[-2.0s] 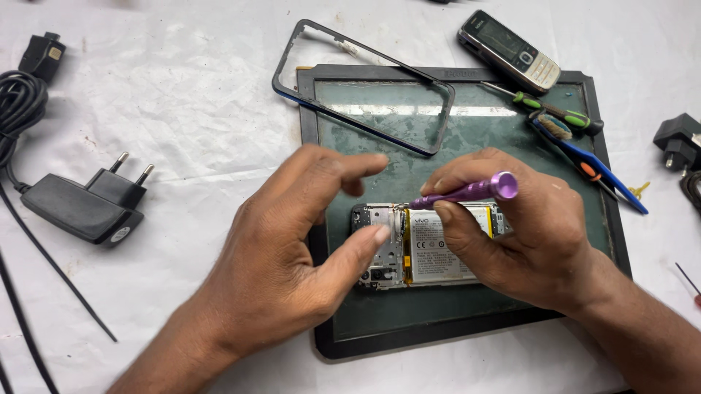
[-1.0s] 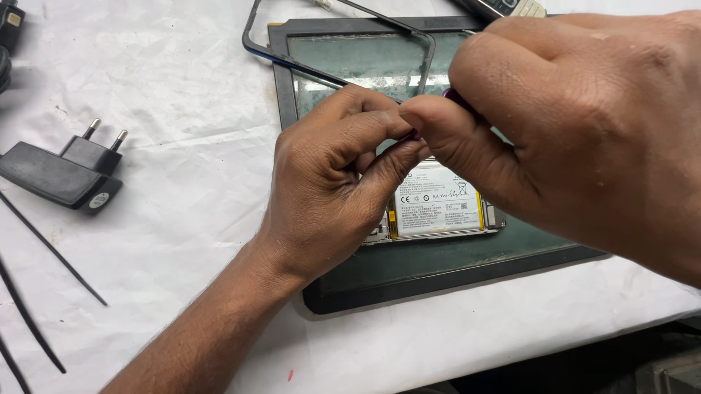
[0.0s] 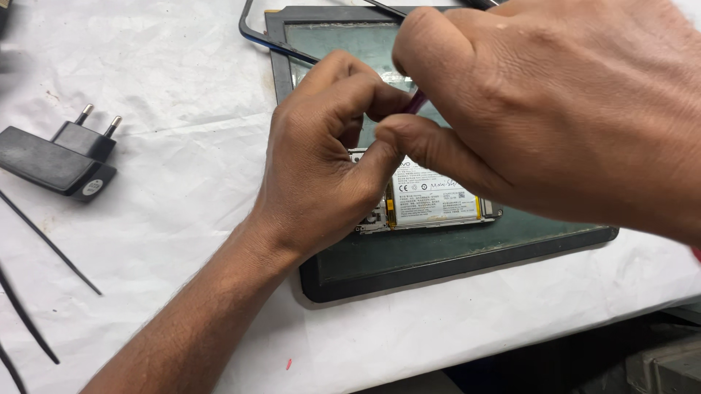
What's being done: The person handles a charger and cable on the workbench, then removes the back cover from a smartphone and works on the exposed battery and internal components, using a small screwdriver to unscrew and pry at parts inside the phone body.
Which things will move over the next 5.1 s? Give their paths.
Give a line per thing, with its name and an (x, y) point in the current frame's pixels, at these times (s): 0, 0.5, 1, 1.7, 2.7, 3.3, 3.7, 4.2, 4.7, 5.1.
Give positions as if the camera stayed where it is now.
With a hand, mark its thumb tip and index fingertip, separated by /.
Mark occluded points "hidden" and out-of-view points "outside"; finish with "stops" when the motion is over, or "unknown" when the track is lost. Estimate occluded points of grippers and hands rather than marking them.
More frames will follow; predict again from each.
purple precision screwdriver: (417, 103) (410, 117) (410, 121) (408, 123) (410, 119) (413, 108) (409, 118) (416, 104) (422, 103) (439, 79)
left hand: (413, 127)/(412, 121) (355, 162)/(381, 113) (350, 161)/(378, 104) (361, 166)/(378, 111) (363, 166)/(373, 125) (366, 166)/(379, 116) (369, 168)/(384, 117) (369, 167)/(375, 118) (369, 168)/(376, 107) (372, 152)/(373, 130)
right hand: (417, 137)/(464, 97) (468, 118)/(430, 89) (434, 141)/(483, 121) (432, 141)/(485, 128) (423, 127)/(403, 110) (414, 125)/(389, 85) (420, 126)/(415, 75) (407, 143)/(401, 89) (415, 123)/(400, 81) (450, 107)/(408, 61)

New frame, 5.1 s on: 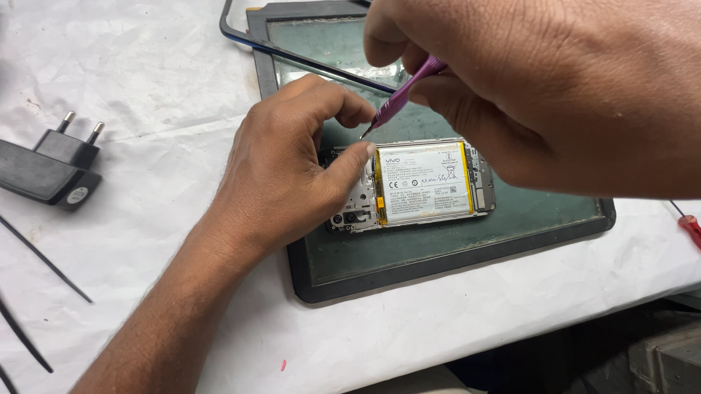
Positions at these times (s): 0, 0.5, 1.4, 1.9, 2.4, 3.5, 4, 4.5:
purple precision screwdriver: (422, 73) (460, 3) (354, 70) outside hidden (415, 175) (398, 193) (388, 194)
black and blue phone rim frame: (318, 24) (318, 24) (318, 16) outside outside outside outside hidden
opened smartphone with exposed battery: (411, 184) (408, 185) (408, 185) (408, 185) (408, 185) (412, 175) (410, 167) (400, 159)
left hand: (361, 149)/(361, 127) (324, 105)/(319, 107) (232, 81)/(236, 77) (225, 87)/(218, 69) (312, 151)/(302, 77) (320, 221)/(341, 110) (313, 207)/(340, 105) (344, 199)/(342, 104)
right hand: (435, 101)/(389, 55) (507, 6)/(507, 30) (368, 81)/(372, 65) outside outside (405, 198)/(409, 161) (384, 221)/(388, 187) (374, 213)/(378, 191)

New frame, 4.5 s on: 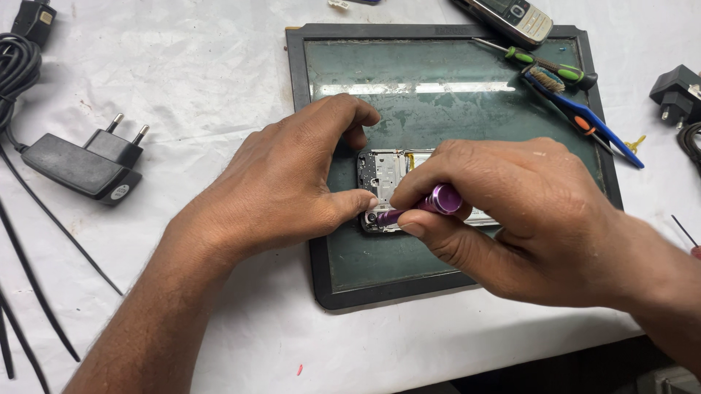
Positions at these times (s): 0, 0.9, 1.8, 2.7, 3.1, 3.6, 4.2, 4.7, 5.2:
purple precision screwdriver: (416, 210) (392, 215) hidden hidden hidden hidden hidden (385, 212) hidden
opened smartphone with exposed battery: (422, 177) (376, 188) (364, 173) (365, 186) (375, 186) (365, 206) (369, 181) (372, 188) (368, 203)
left hand: (366, 212)/(369, 122) (366, 205)/(370, 127) (337, 196)/(351, 156) (346, 203)/(354, 160) stops
right hand: (403, 228)/(406, 207) (475, 209)/(437, 196) (450, 222)/(410, 208) (438, 234)/(415, 217) (416, 231)/(443, 200) (432, 237)/(418, 224) (435, 225)/(414, 213) (410, 237)/(437, 198) (433, 229)/(407, 218)

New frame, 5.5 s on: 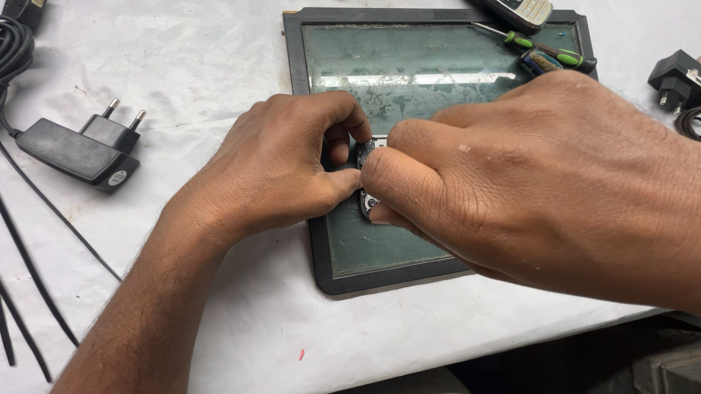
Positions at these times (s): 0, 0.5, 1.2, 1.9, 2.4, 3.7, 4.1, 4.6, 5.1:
purple precision screwdriver: hidden hidden hidden hidden (420, 160) (485, 78) (524, 79) (533, 113) (569, 119)
opened smartphone with exposed battery: (370, 153) (360, 162) (361, 161) (363, 159) (435, 181) (439, 176) stops
left hand: (352, 188)/(350, 154) (342, 187)/(352, 149) (350, 191)/(351, 152) (349, 191)/(354, 150) (334, 192)/(361, 165) (334, 80)/(330, 68) (307, 131)/(322, 99) (339, 194)/(347, 138) (372, 227)/(357, 135)
right hand: (414, 216)/(417, 188) (453, 204)/(404, 196) (454, 194)/(386, 188) (463, 195)/(379, 183) (447, 168)/(416, 137) (500, 74)/(508, 72) (537, 74)/(551, 76) (545, 112)/(548, 98) (581, 108)/(584, 99)

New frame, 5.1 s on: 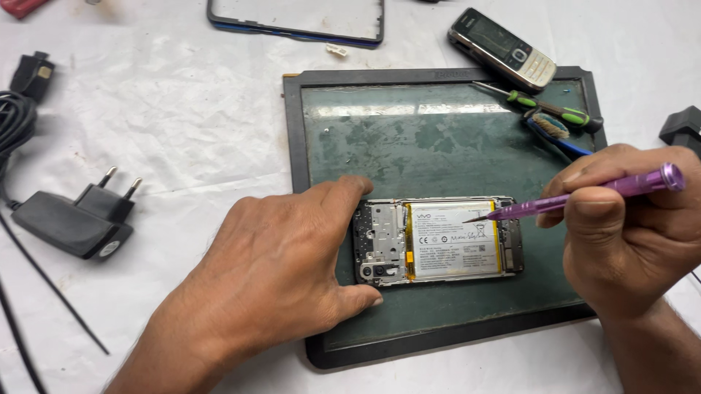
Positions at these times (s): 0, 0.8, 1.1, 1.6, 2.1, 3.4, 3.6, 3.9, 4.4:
purple precision screwdriver: (575, 199) (581, 186) (570, 191) (561, 193) (568, 194) (535, 183) (527, 182) (531, 193) (524, 198)
opened smartphone with exposed battery: (438, 241) (399, 243) (397, 244) (398, 243) (400, 241) (383, 236) stops
left hand: (367, 295)/(355, 195) (322, 292)/(299, 218) (322, 294)/(300, 211) (323, 292)/(301, 214) (326, 292)/(304, 219) (428, 249)/(414, 190) (510, 228)/(500, 200) (528, 219)/(530, 209) (557, 220)/(535, 207)
right hand: (588, 194)/(592, 177) (583, 165)/(593, 176) (567, 168)/(574, 176) (552, 170)/(565, 179) (540, 191)/(572, 190) (542, 177)/(599, 196) (539, 165)/(600, 186) (536, 195)/(579, 198) (556, 207)/(582, 202)

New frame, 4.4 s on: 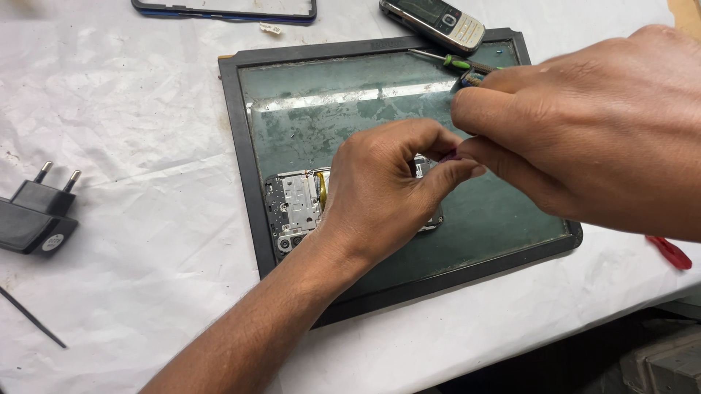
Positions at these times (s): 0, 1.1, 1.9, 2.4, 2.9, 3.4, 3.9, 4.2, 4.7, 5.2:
purple precision screwdriver: (458, 153) (457, 157) (461, 158) (464, 161) (460, 160) (450, 166) (456, 161) (461, 159) (456, 164) (477, 150)
opened smartphone with exposed battery: (326, 206) (326, 206) (357, 202) stops
left hand: (485, 168)/(468, 161) (455, 170)/(470, 83) (414, 181)/(414, 150) (410, 182)/(402, 164) stops
right hand: (486, 158)/(510, 151) (481, 156)/(464, 141) (482, 162)/(494, 148) (487, 177)/(515, 151) (480, 179)/(456, 140) (501, 172)/(448, 146) (507, 177)/(463, 147) (485, 182)/(469, 145) (481, 178)/(464, 150) (484, 166)/(471, 134)

